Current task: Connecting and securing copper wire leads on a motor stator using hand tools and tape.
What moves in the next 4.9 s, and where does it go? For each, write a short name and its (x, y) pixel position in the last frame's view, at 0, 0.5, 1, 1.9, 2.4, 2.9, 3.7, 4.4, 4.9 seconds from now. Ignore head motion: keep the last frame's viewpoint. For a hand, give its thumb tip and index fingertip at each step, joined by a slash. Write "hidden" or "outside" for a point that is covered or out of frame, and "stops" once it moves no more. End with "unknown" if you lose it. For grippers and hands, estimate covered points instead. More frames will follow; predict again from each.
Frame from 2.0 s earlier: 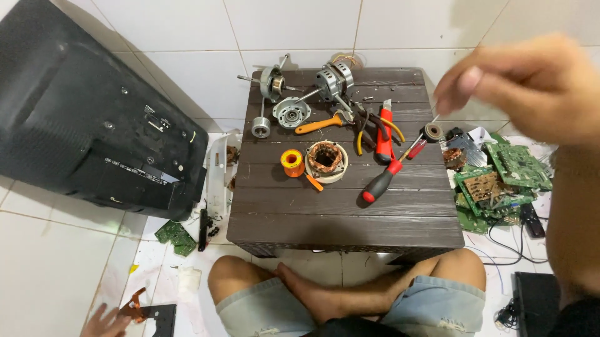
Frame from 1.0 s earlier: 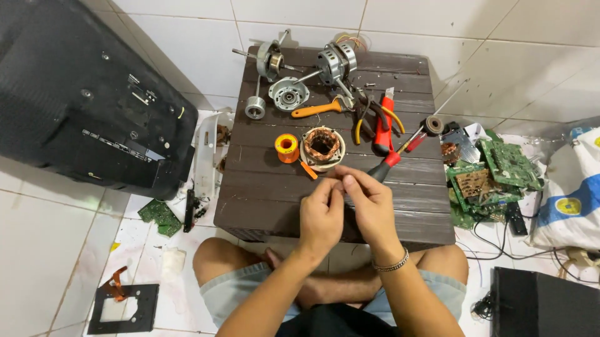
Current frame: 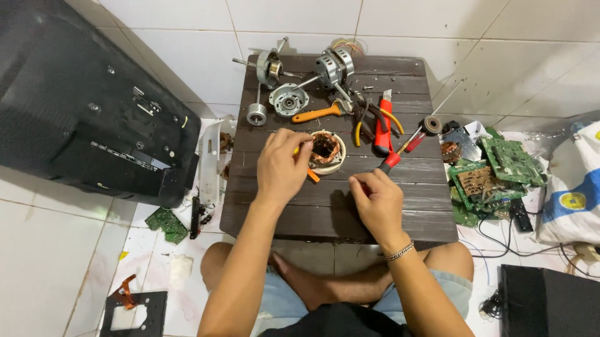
copper-wound motor stator: (324, 149) (326, 148) (335, 149) (333, 150) (337, 151) (333, 152) (330, 151) (353, 186) (353, 186)
thin copper wire: (345, 178) (342, 169) (341, 167) (333, 165) (333, 164) (335, 168) (327, 160) hidden hidden
left hand: (309, 146)/(310, 142) (315, 142)/(316, 141) (329, 157)/(327, 152) (325, 152)/(328, 150) (326, 150)/(323, 149) (319, 146)/(315, 147) (321, 161)/(322, 164) (311, 133)/(305, 134) (384, 106)/(374, 130)
right hand: (352, 178)/(352, 181) (347, 172)/(352, 175) (342, 171)/(348, 173) (339, 169)/(343, 172) (338, 170)/(342, 170) (341, 179)/(334, 171) (334, 166)/(330, 158) (582, 22)/(558, 21) outside/(584, 5)

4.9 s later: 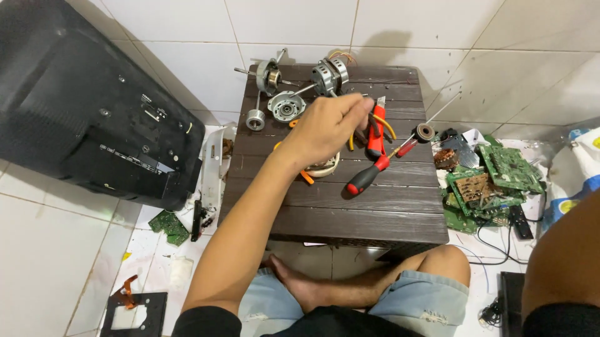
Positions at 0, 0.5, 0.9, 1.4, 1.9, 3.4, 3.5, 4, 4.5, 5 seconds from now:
thin copper wire: hidden hidden hidden hidden hidden hidden hidden (441, 40) (383, 6) (362, 28)
left hand: (369, 104)/(362, 128) (384, 17)/outside (352, 130)/(351, 146) (425, 11)/(438, 59) unknown
right hand: (563, 15)/(547, 13) (390, 94)/(390, 98) (512, 17)/(519, 15) (377, 104)/(374, 112) (352, 117)/(342, 114) (381, 73)/(366, 67) (356, 94)/(354, 107) (416, 35)/(402, 72) (328, 34)/(325, 59) (354, 46)/(352, 71)

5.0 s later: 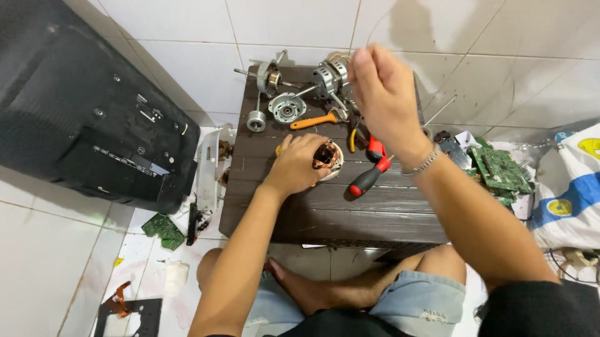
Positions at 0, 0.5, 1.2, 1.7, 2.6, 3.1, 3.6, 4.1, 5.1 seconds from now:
copper-wound motor stator: (325, 155) (325, 157) (324, 158) (326, 161) (331, 168) (330, 162) hidden hidden (320, 163)
thin copper wire: (373, 37) (412, 187) hidden hidden (384, 168) (393, 167) (316, 134) (367, 115) hidden
left hand: (326, 174)/(326, 142) (327, 176)/(327, 142) (325, 178)/(325, 142) (375, 126)/(371, 148) (335, 178)/(340, 156) (337, 183)/(327, 148) (328, 177)/(324, 151) (347, 160)/(345, 156) (50, 332)/outside
right hand: (365, 55)/(362, 79) (408, 175)/(410, 179) unknown

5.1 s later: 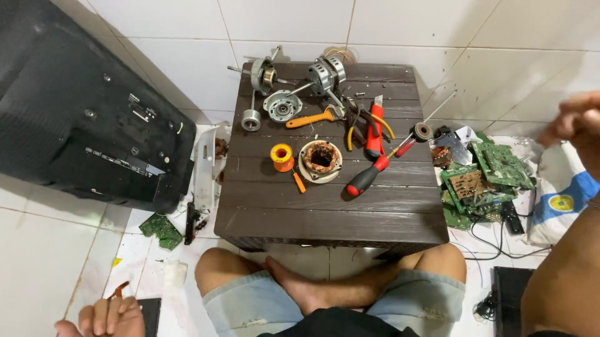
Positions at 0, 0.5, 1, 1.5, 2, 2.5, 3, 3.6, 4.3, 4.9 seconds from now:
copper-wound motor stator: (321, 157) (321, 157) (321, 157) (321, 157) (321, 157) (321, 157) (321, 157) (321, 157) (321, 152) (322, 140)
thin copper wire: hidden hidden hidden (332, 238) (370, 239) (440, 211) (389, 224) (322, 242) (276, 233) (293, 216)
right hand: (585, 113)/(563, 103) outside/(579, 74) (433, 199)/(418, 166) (344, 249)/(332, 237) (479, 195)/(479, 186) (465, 192)/(460, 185) (536, 254)/(546, 250) (336, 255)/(329, 252) (335, 178)/(327, 150) (310, 201)/(297, 182)

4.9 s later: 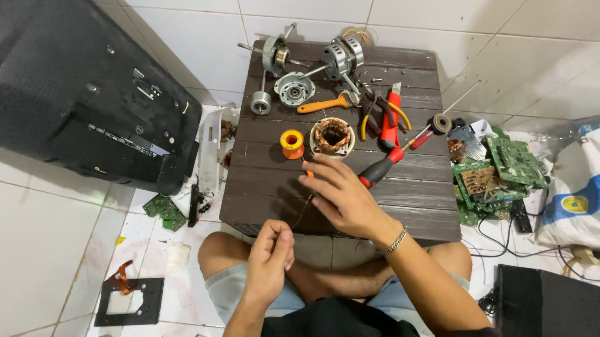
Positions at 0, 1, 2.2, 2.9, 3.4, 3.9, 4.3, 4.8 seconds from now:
thin copper wire: (300, 215) (310, 183) (334, 171) (338, 171) (349, 155) (346, 153) (344, 151) (324, 149)
left hand: (288, 236)/(292, 237) (285, 204)/(292, 202) (319, 184)/(330, 181) (334, 174)/(334, 174) (322, 162)/(318, 168) (319, 159)/(315, 163) (320, 156)/(317, 160) (322, 151)/(319, 154)
right hand: (318, 202)/(306, 181) (337, 166)/(337, 161) (340, 165)/(340, 163) (342, 170)/(344, 169) (370, 139)/(366, 139) (365, 142)/(362, 142) (361, 143)/(358, 143) (329, 135)/(330, 135)

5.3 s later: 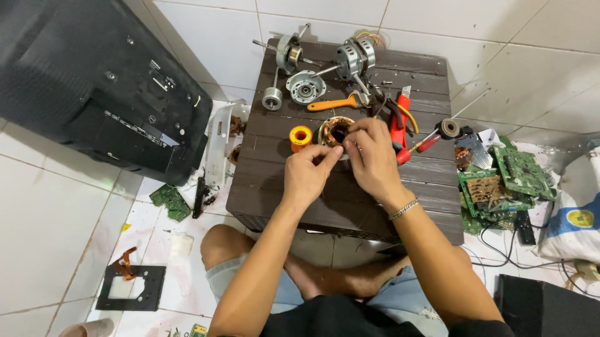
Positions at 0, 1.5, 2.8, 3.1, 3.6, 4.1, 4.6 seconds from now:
copper-wound motor stator: (337, 133) (338, 138) (347, 135) (344, 138) (346, 141) (346, 140) (353, 148)
thin copper wire: (342, 146) (350, 107) (368, 101) (367, 126) (365, 150) (381, 189) (487, 80)
left hand: (336, 154)/(336, 158) (342, 108)/(350, 104) (345, 160)/(346, 134) (343, 160)/(343, 137) (344, 156)/(347, 143) (345, 156)/(343, 152) (369, 155)/(368, 135)
right hand: (345, 139)/(348, 143) (351, 137)/(348, 117) (377, 80)/(362, 94) (380, 104)/(365, 115) (365, 147)/(364, 146) (359, 154)/(359, 152) (465, 99)/(460, 93)

